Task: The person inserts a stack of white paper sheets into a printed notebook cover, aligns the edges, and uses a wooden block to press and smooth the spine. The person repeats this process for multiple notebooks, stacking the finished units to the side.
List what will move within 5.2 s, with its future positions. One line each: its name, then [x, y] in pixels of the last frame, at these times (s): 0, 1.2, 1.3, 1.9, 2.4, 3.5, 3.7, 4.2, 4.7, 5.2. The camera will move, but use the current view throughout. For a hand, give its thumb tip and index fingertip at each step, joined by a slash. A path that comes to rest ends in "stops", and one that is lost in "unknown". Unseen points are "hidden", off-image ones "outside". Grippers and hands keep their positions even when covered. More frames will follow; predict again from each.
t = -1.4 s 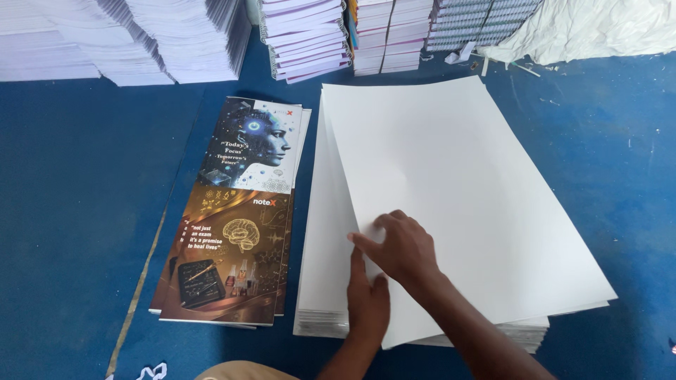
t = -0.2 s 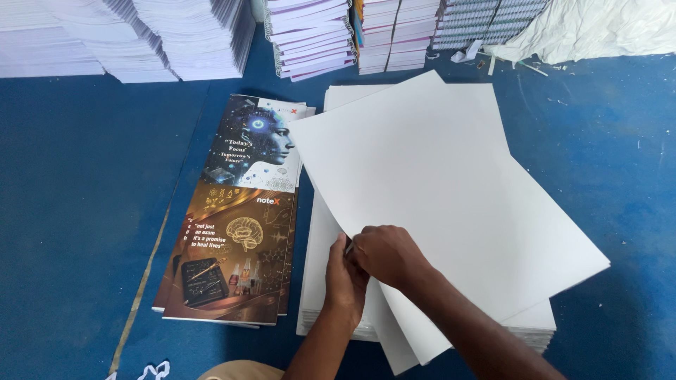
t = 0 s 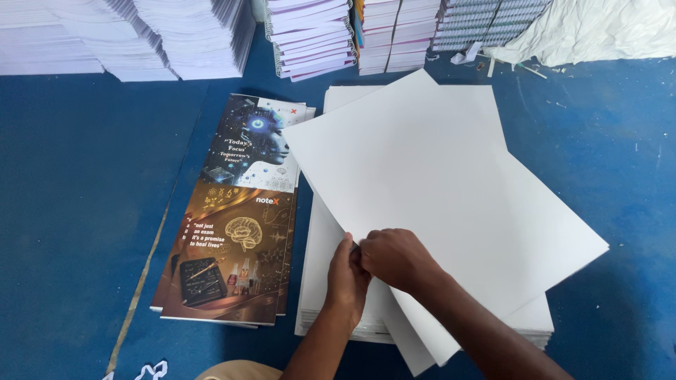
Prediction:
printed notebook cover sheet with white reverse: [435, 206] [438, 189] [433, 187] [442, 180] [441, 169] [452, 169] stops
large white sheet: [414, 346] hidden hidden hidden [599, 259] [610, 244] [613, 240] [612, 232] [612, 229] [611, 224]
left hand: [346, 235]/[368, 243] [358, 241]/[363, 240] [357, 241]/[363, 243] [357, 243]/[360, 247] [373, 251]/[376, 253] [349, 244]/[353, 246] [337, 246]/[340, 244] [350, 254]/[341, 240] [335, 236]/[337, 232] [321, 191]/[326, 186]
right hand: [366, 256]/[375, 263] [435, 277]/[423, 263] [443, 278]/[430, 264] [475, 275]/[463, 259] [492, 252]/[494, 236] [469, 254]/[462, 240] [471, 255]/[465, 242] [454, 255]/[453, 241] [425, 266]/[412, 251] [420, 267]/[407, 252]

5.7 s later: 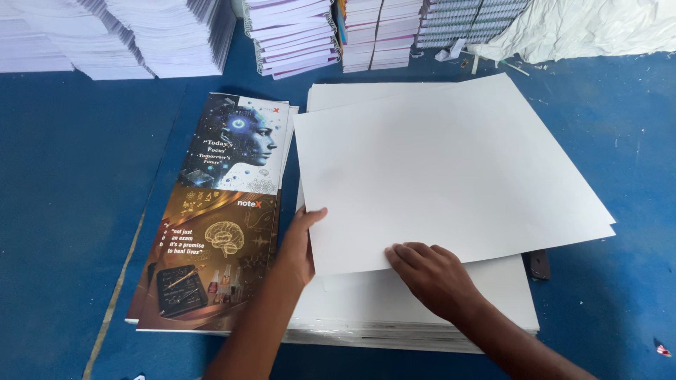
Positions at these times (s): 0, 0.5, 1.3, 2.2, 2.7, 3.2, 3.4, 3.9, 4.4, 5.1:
printed notebook cover sheet with white reverse: [438, 171] [439, 185] [438, 191] [421, 188] [399, 198] [395, 202] [394, 202] [398, 212] [419, 228] [433, 212]
large white sheet: [597, 230] [540, 158] stops
left hand: [322, 212]/[322, 200] [278, 208]/[328, 202] [388, 249]/[382, 244] [358, 250]/[364, 246] [316, 237]/[323, 232] [302, 227]/[302, 221] [305, 227]/[298, 217] [312, 238]/[287, 210] [313, 233]/[303, 212] [328, 211]/[317, 192]
right hand: [401, 269]/[390, 252] [380, 270]/[373, 251] [346, 221]/[353, 210] [361, 228]/[369, 220] [442, 230]/[447, 221] [441, 240]/[455, 224] [435, 243]/[451, 228] [441, 238]/[457, 232] [494, 226]/[532, 220] [537, 221]/[549, 218]

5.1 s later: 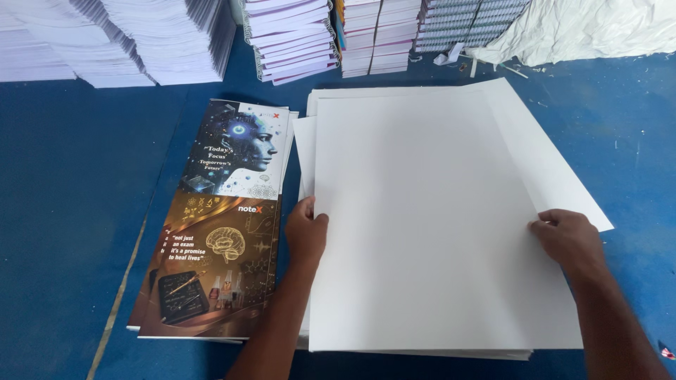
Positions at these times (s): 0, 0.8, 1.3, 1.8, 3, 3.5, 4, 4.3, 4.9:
printed notebook cover sheet with white reverse: [428, 216] [460, 206] [466, 202] [453, 202] [434, 193] [415, 188] [409, 190] [404, 194] [400, 196]
left hand: [323, 218]/[312, 199] [345, 203]/[336, 190] [352, 204]/[343, 189] [352, 208]/[345, 193] [370, 200]/[363, 201] [374, 179]/[373, 197] [370, 185]/[368, 190] [363, 186]/[356, 188] [356, 193]/[341, 186]
right hand: [531, 224]/[543, 221] [569, 203]/[578, 200] [576, 188]/[586, 186] [541, 171]/[551, 171] [384, 209]/[410, 181] [363, 221]/[386, 182] [358, 231]/[377, 195] [389, 194]/[397, 171] [397, 195]/[419, 154]

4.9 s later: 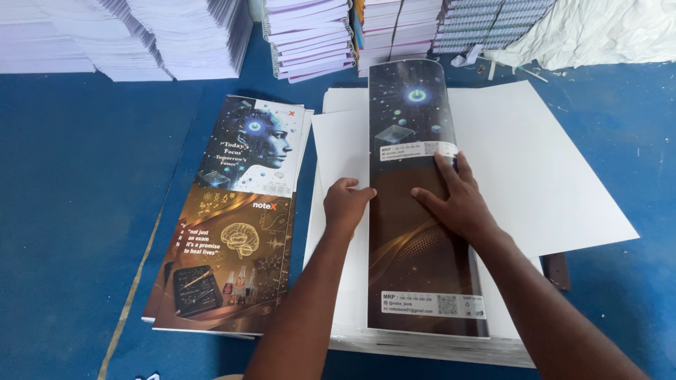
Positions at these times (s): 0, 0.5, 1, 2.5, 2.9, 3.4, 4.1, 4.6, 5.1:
left hand: [374, 191]/[358, 184] [368, 199]/[352, 184] [366, 198]/[349, 183] [394, 210]/[379, 185] [396, 226]/[395, 179] [394, 227]/[392, 176] [391, 224]/[388, 172] [397, 230]/[384, 173] [398, 230]/[384, 171]

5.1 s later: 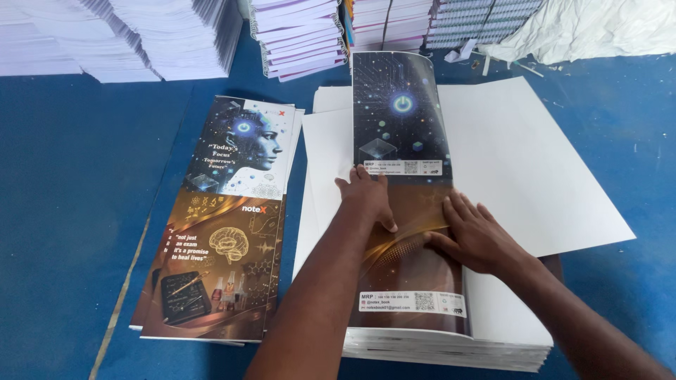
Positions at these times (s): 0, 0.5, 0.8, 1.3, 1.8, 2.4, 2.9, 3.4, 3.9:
dark brown wooden block: [552, 267] [552, 267] [552, 267] [554, 272] [573, 291] [585, 276] [489, 208] [458, 210] [456, 193]
right hand: [429, 234]/[450, 197] [492, 248]/[491, 246] [554, 277]/[570, 288] [540, 258]/[567, 272] [570, 301]/[582, 283] [588, 287]/[589, 283] [505, 217]/[485, 195] [462, 216]/[452, 200] [459, 199]/[455, 182]

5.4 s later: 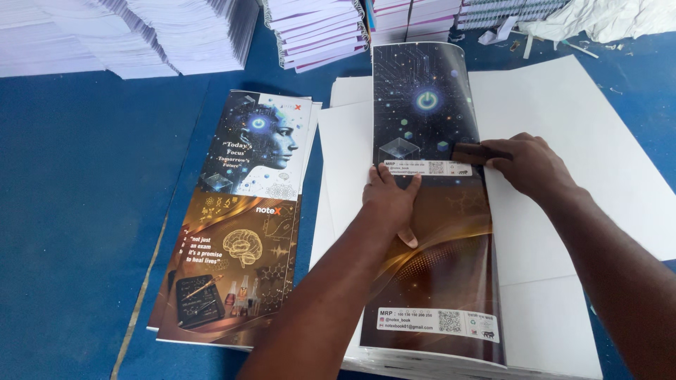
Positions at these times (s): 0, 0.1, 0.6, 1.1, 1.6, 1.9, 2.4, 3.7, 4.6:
dark brown wooden block: [491, 156] [491, 156] [490, 158] [489, 157] [491, 146] [489, 137] [487, 127] [488, 101] [490, 93]
right hand: [490, 161]/[485, 143] [491, 161]/[485, 146] [492, 166]/[486, 148] [489, 163]/[484, 145] [492, 153]/[490, 133] [491, 143]/[489, 124] [487, 133]/[487, 115] [484, 107]/[492, 93] [485, 97]/[498, 90]

